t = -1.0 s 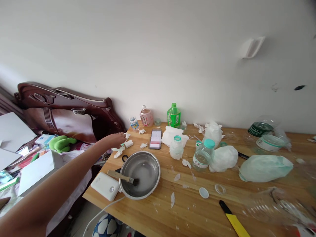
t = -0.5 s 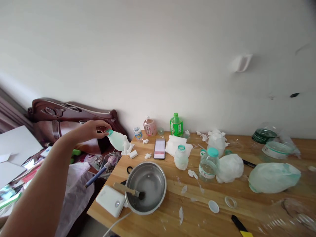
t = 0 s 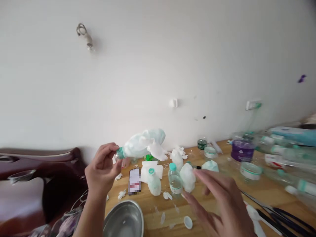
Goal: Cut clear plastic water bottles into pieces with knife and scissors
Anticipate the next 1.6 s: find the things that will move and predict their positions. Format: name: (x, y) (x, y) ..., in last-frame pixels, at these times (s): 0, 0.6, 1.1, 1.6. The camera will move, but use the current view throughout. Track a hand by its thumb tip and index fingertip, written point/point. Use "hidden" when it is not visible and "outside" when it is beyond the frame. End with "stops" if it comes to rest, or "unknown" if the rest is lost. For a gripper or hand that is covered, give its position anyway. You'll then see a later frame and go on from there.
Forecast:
long tissue-covered plastic bottle: (142, 144) (163, 160) (129, 166) (123, 186)
white tissue scrap: (157, 151) (190, 168) hidden hidden
left hand: (121, 157)/(117, 148) (143, 180)/(141, 172) (114, 189)/(110, 184) (124, 219)/(124, 218)
right hand: (192, 191)/(196, 172) (203, 172)/(197, 167) unknown

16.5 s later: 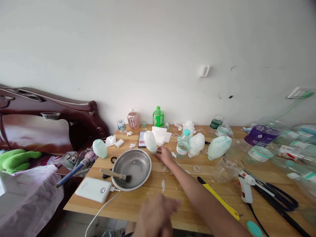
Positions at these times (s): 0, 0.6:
left hand: (175, 223)/(185, 208) (150, 131)/(152, 129)

